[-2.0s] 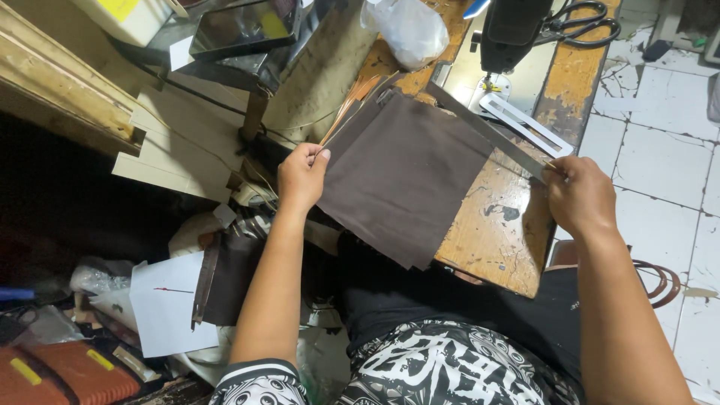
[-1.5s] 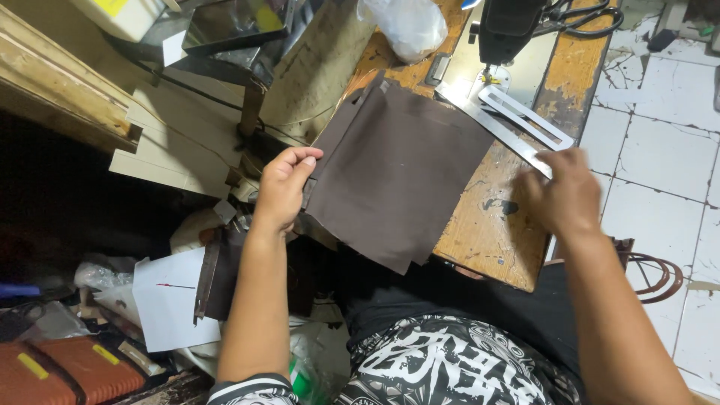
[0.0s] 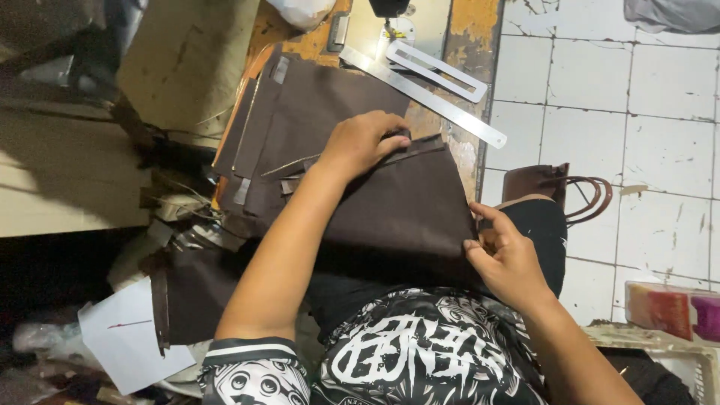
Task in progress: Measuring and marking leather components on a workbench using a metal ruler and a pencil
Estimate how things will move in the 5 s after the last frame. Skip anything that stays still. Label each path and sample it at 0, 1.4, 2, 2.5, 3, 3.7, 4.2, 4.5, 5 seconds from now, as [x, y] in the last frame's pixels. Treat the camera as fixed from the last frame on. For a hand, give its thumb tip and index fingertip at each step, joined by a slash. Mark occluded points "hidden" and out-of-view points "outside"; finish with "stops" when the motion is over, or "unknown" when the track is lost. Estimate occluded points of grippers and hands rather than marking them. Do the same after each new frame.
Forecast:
metal ruler: [422, 96] [415, 91] [572, 113] [473, 161] [473, 161] [473, 161] [493, 160] [477, 148] [563, 117]
brown zippered fabric panel: [388, 214] [395, 182] [396, 187] [388, 188] [391, 182] [424, 94] [424, 94] [424, 94] [415, 138]
left hand: [408, 139]/[406, 126] [320, 180]/[317, 180] [325, 186]/[324, 171] [332, 197]/[306, 162] [504, 175]/[496, 156] [505, 137]/[504, 139] unknown
right hand: [472, 246]/[473, 208] [488, 126]/[494, 148] [531, 240]/[530, 231] [564, 211]/[571, 208] [619, 203]/[619, 200] [499, 161]/[494, 155] [495, 144]/[490, 144] [504, 144]/[498, 145] [561, 124]/[554, 122]

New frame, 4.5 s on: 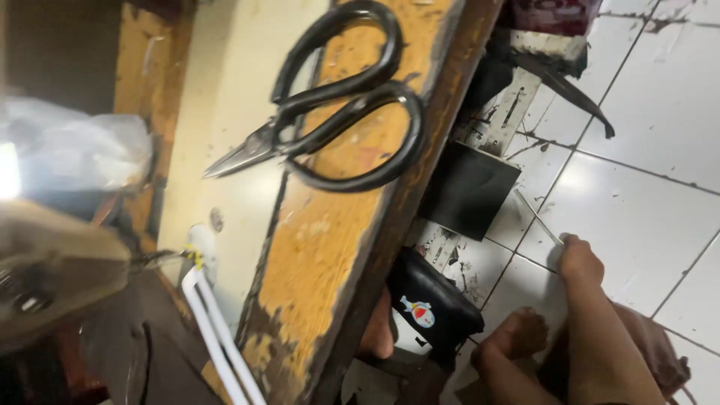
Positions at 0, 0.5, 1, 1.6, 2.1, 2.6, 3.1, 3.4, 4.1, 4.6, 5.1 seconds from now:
metal ruler: [546, 225] [619, 336] outside outside outside outside outside outside outside outside outside
brown zippered fabric panel: [163, 366] outside outside outside outside outside outside stops
right hand: [569, 256]/[565, 248] [552, 395]/[543, 379] outside outside outside outside outside outside outside outside outside

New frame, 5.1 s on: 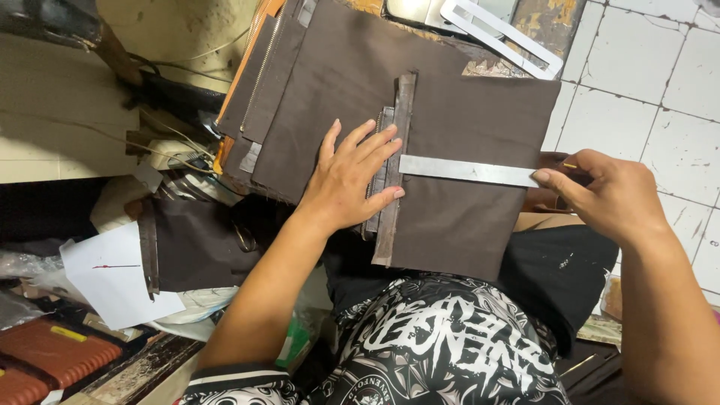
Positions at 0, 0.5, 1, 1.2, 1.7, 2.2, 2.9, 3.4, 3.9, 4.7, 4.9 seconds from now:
metal ruler: [506, 175] [505, 178] [508, 177] [509, 176] [511, 176] [506, 172] [513, 175] stops
thin yellow pencil: [570, 166] [567, 169] [566, 168] [566, 168] [565, 166] [531, 152] [466, 157] [466, 158] [466, 157] [546, 139] [573, 168]
left hand: [399, 191]/[398, 144] [399, 191]/[398, 143] [401, 186]/[409, 166] [400, 186]/[410, 169] [400, 187]/[410, 169] [395, 186]/[404, 167] [403, 191]/[410, 171] [404, 191]/[410, 172] [405, 191]/[411, 170] stops
right hand: [543, 175]/[571, 189] [537, 177]/[555, 184] [536, 177]/[558, 178] [535, 177]/[557, 178] [535, 176]/[556, 175] [526, 143]/[501, 154] [448, 159]/[452, 153] [448, 160]/[452, 155] [449, 158]/[453, 154] [529, 139]/[512, 121] [543, 183]/[564, 150]

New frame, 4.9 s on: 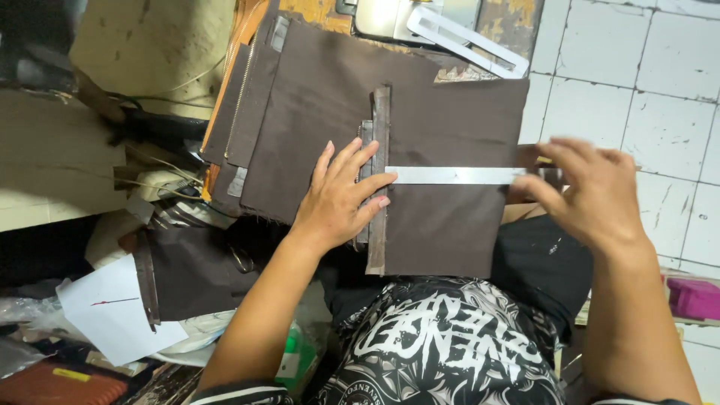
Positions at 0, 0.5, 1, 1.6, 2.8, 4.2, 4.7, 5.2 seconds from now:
metal ruler: [495, 175] [560, 121] [686, 105] [610, 125] [424, 134] [447, 193] stops
brown zippered fabric panel: [441, 180] [442, 185] [469, 254] [429, 219] [427, 201] [426, 207] stops
left hand: [385, 199]/[392, 174] [389, 197]/[353, 142] [458, 263]/[474, 232] [415, 178]/[418, 160] [440, 273]/[429, 214] [436, 264]/[408, 213] [437, 262]/[409, 212] [444, 260]/[413, 207]
right hand: [520, 180]/[537, 146] [577, 181]/[591, 178] [639, 191]/[656, 185] [613, 192]/[626, 185] [477, 153]/[489, 126] [527, 179]/[532, 179] stops

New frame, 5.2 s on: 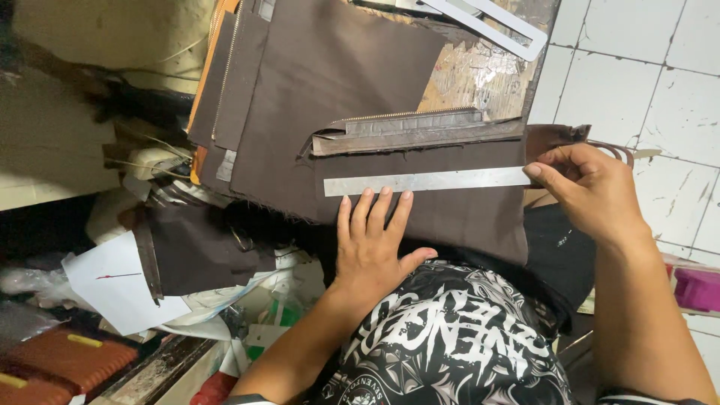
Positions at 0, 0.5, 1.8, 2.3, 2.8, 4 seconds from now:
thin yellow pencil: hidden hidden [544, 149] [420, 175] [392, 173] [492, 145]
left hand: [439, 251]/[408, 196] [439, 253]/[409, 197] [439, 249]/[407, 193] [436, 255]/[406, 195] [433, 255]/[408, 199] [433, 263]/[422, 186]
right hand: [533, 168]/[540, 168] [533, 168]/[539, 167] [532, 145]/[507, 153] [409, 176]/[404, 173] [381, 176]/[379, 172] [497, 169]/[487, 153]

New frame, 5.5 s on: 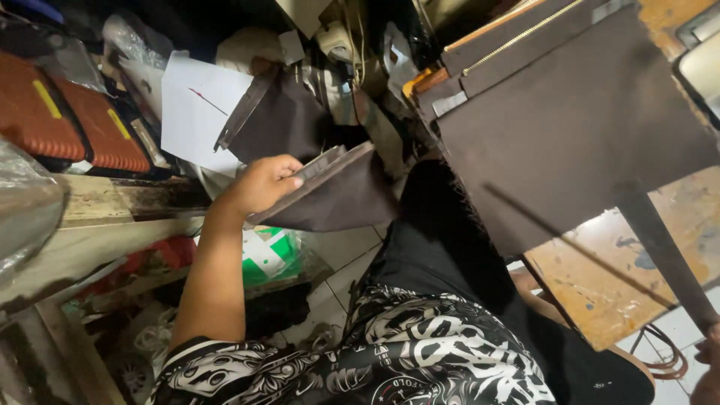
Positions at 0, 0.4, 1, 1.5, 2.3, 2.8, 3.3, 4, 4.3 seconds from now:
metal ruler: hidden hidden [653, 270] [645, 303] outside outside outside outside outside
brown zippered fabric panel: [332, 194] [287, 139] [286, 120] stops
brown zippered fabric panel: [562, 129] [562, 129] [562, 129] [565, 134] outside [701, 278] [674, 282] [648, 310] [663, 319]
left hand: [300, 185]/[304, 173] [252, 119]/[248, 109] [327, 139]/[326, 131] [509, 71]/[513, 32] outside [690, 269]/[689, 256] [698, 311]/outside outside/[712, 363] [714, 370]/[700, 361]

